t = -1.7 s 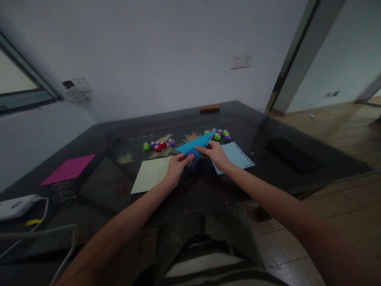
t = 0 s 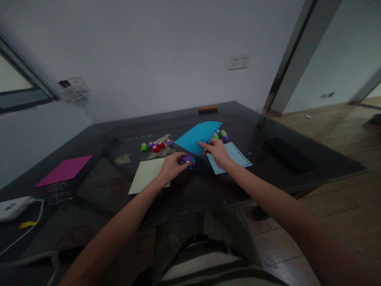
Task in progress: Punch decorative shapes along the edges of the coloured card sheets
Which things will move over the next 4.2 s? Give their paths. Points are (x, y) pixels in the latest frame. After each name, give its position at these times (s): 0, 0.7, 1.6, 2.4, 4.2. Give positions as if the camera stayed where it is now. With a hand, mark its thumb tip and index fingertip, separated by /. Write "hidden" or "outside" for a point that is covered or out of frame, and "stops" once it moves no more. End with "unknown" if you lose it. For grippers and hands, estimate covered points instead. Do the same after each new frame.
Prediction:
bright blue card sheet: (198, 137) (197, 137) (198, 137) (205, 133) (233, 114)
purple craft punch: (187, 159) (185, 160) (185, 159) (184, 151) (198, 135)
left hand: (191, 163)/(190, 156) (178, 164)/(190, 154) (187, 157)/(188, 155) (186, 151)/(188, 148) (204, 132)/(201, 129)
right hand: (198, 143)/(200, 145) (198, 144)/(199, 145) (198, 143)/(200, 144) (205, 135)/(206, 137) (240, 126)/(239, 124)

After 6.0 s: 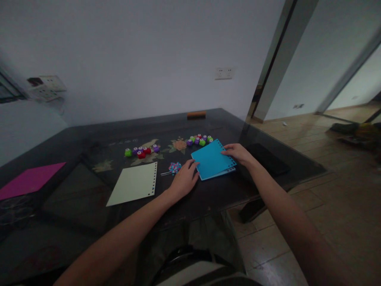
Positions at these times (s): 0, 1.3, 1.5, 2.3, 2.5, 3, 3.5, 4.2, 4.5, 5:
left hand: (198, 173)/(201, 164) (199, 175)/(202, 166) (194, 166)/(197, 155) (193, 164)/(192, 149) (194, 164)/(193, 150) (152, 155)/(158, 152) (130, 164)/(134, 162) (137, 179)/(139, 165) stops
right hand: (221, 153)/(221, 151) (224, 155)/(224, 152) (226, 152)/(225, 150) (224, 153)/(222, 150) (224, 153)/(222, 151) (217, 145)/(216, 144) (164, 145)/(161, 145) (150, 173)/(154, 164) (152, 171)/(155, 163) (156, 162)/(156, 161)

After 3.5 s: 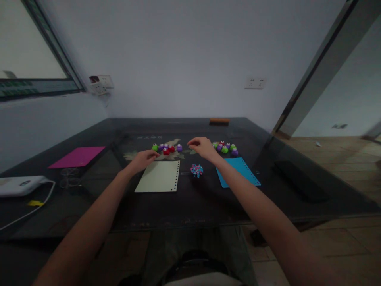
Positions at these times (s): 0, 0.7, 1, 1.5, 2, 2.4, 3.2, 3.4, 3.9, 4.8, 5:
pale green card sheet: (160, 176) (160, 176) (161, 175) (161, 174) (161, 174) (162, 172) (174, 153) (174, 153) (173, 153) (171, 151) (170, 151)
left hand: (157, 158)/(160, 157) (160, 173)/(163, 161) (162, 171)/(164, 160) (162, 171)/(164, 160) (162, 172)/(163, 160) (158, 154)/(156, 151) (168, 162)/(169, 160) (168, 163)/(169, 160) (169, 166)/(170, 156) (166, 164)/(168, 156) (165, 163)/(167, 156)
right hand: (190, 146)/(187, 146) (173, 170)/(176, 162) (175, 168)/(177, 161) (179, 161)/(179, 160) (179, 160)/(179, 162) (177, 157)/(178, 159) (190, 139)/(191, 141) (189, 138)/(191, 141) (190, 138)/(191, 140) (195, 134)/(192, 141) (193, 136)/(191, 143)

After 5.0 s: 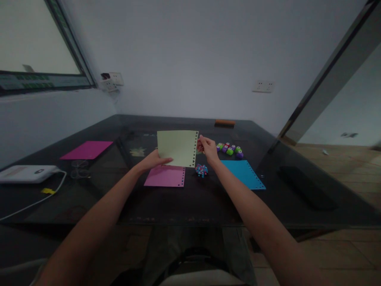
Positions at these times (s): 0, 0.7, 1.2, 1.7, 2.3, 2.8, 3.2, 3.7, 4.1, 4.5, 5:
pale green card sheet: (177, 149) (151, 129) (142, 125) (148, 125) (152, 125) (186, 132) (185, 139) (186, 138) (187, 138) (187, 138) (190, 140)
green craft punch: (160, 146) (160, 146) (160, 146) (159, 148) (165, 147) (209, 157) stops
left hand: (171, 161)/(173, 154) (155, 144)/(154, 142) (150, 137)/(149, 135) (152, 137)/(152, 137) (157, 140)/(159, 140) (188, 148)/(188, 147) (189, 154)/(188, 152) (189, 155)/(188, 155) (189, 155)/(188, 156) stops
right hand: (200, 135)/(197, 143) (186, 146)/(187, 147) (166, 144)/(166, 142) (156, 149)/(158, 143) (163, 151)/(165, 148) (206, 162)/(207, 154) (210, 157)/(209, 151) (208, 160)/(210, 155) stops

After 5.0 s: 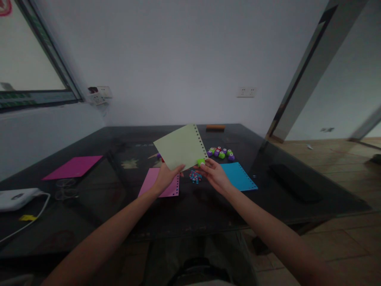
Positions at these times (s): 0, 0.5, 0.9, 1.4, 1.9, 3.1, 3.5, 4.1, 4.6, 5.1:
left hand: (183, 165)/(182, 165) (184, 167)/(182, 169) stops

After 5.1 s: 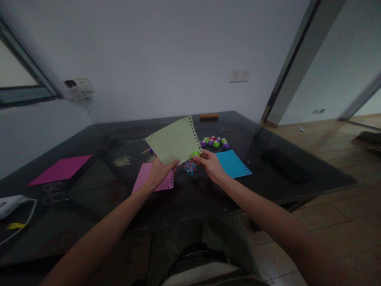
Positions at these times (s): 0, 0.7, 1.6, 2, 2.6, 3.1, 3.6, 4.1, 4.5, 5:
pale green card sheet: (174, 141) (174, 142) (175, 141) (175, 142) (173, 142) (169, 139) (166, 137) stops
green craft punch: (195, 154) (195, 154) (196, 154) (196, 154) (194, 155) (193, 157) (198, 153) (194, 157) (188, 166) (192, 158)
left hand: (177, 161)/(175, 163) (177, 161)/(175, 164) (178, 161)/(176, 165) (177, 159)/(176, 165) (176, 160)/(174, 163) (173, 157)/(172, 161) (172, 156)/(170, 161) stops
right hand: (192, 157)/(193, 152) (192, 157)/(193, 153) (193, 157)/(193, 151) (193, 157)/(193, 151) (191, 158)/(191, 151) (193, 154)/(192, 155) (202, 146)/(193, 154) (196, 150)/(191, 158) (189, 159)/(186, 168) (191, 158)/(189, 154)

